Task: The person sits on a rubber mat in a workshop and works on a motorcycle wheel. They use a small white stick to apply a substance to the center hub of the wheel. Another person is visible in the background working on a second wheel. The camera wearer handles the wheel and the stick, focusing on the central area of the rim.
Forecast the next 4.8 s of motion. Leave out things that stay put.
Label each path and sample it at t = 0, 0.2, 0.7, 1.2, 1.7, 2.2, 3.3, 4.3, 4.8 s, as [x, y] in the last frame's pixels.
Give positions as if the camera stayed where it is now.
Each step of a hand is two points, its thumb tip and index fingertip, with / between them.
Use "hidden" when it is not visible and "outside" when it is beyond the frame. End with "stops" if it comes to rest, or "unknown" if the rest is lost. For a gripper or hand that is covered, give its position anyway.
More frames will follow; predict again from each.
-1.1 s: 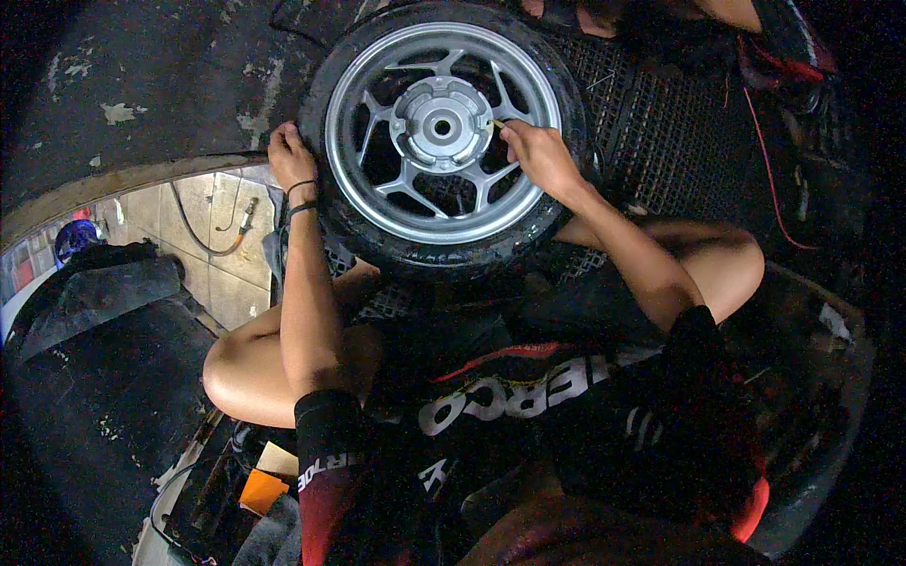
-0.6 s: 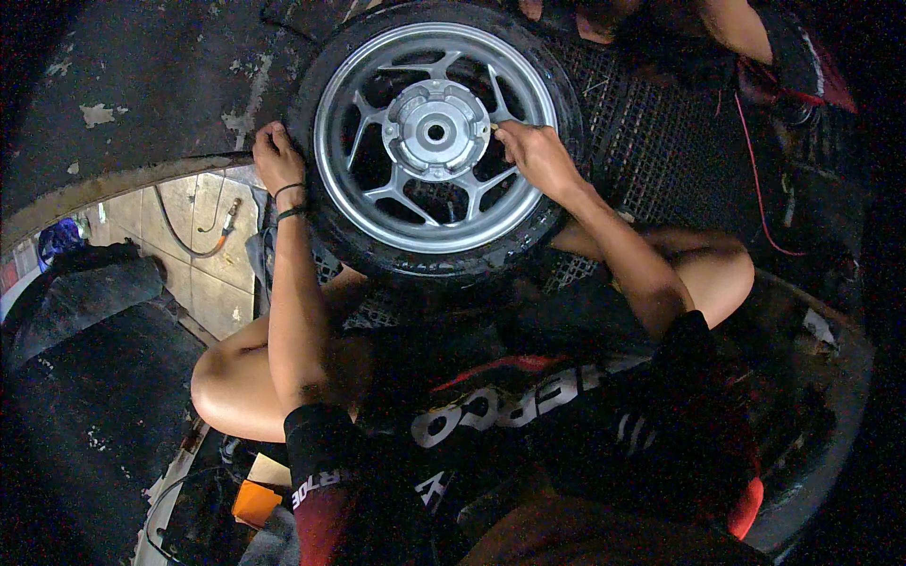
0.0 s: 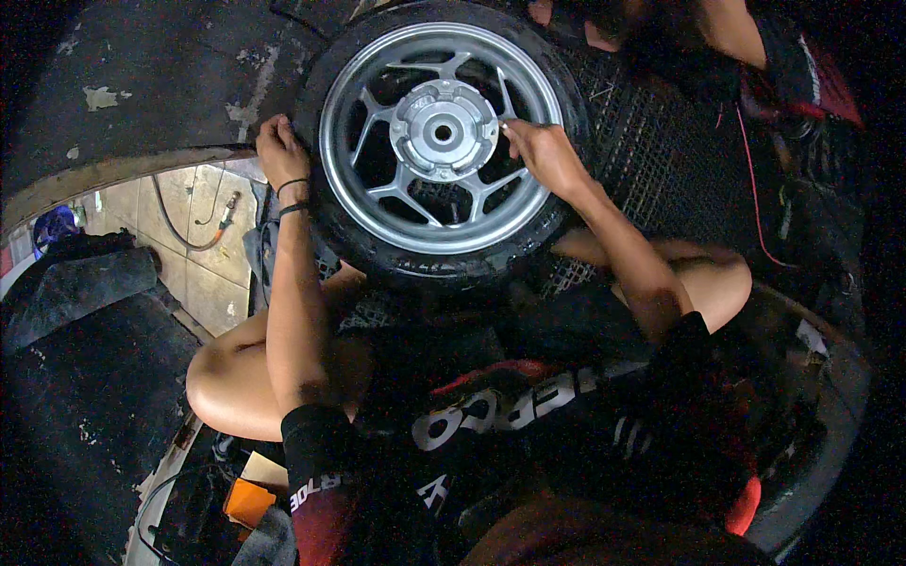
small white stick: [505, 129] [506, 129] [511, 134] [494, 118] [577, 117] [646, 183] hidden hidden hidden
left hand: [284, 122]/[283, 122] [284, 119]/[280, 118] [285, 124]/[283, 123] [283, 123]/[279, 126] [506, 138]/[483, 112] [486, 129]/[475, 111] [492, 125]/[482, 113] [467, 107]/[461, 101] [226, 111]/[220, 100]
right hand: [511, 136]/[507, 134] [511, 133]/[507, 132] [515, 137]/[512, 141] [499, 126]/[495, 122] [575, 123]/[560, 109] [652, 156]/[641, 109] unknown

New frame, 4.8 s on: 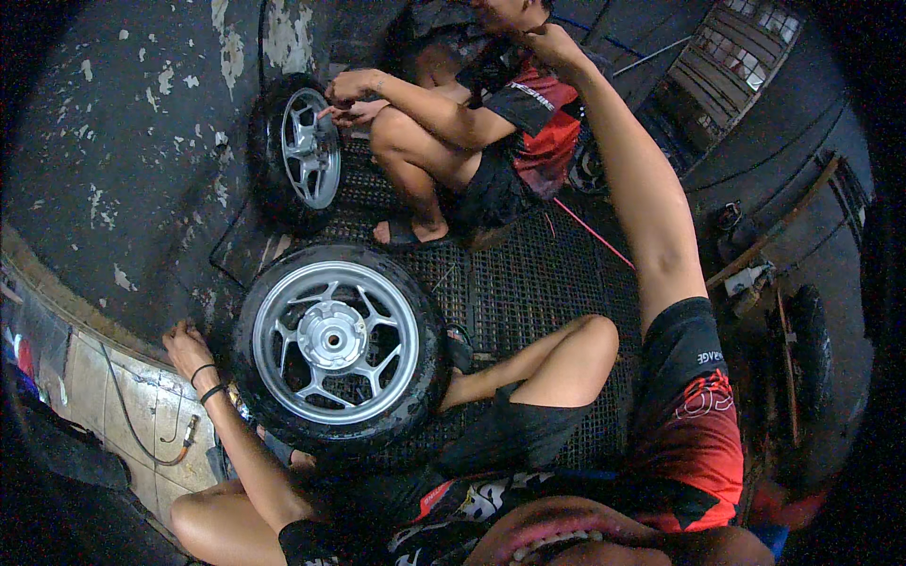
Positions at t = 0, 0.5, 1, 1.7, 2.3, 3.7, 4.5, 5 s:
small white stick: hidden hidden hidden hidden hidden [513, 230] [490, 263] [493, 252]
left hand: [187, 328]/[183, 319] [357, 326]/[344, 323] [362, 328]/[352, 323] stops
right hand: [520, 34]/[520, 45] [503, 35]/[507, 45] [468, 24]/[474, 34] [464, 29]/[467, 40] [491, 41]/[493, 50] [508, 219]/[503, 221] [484, 255]/[476, 253] [489, 246]/[478, 240]

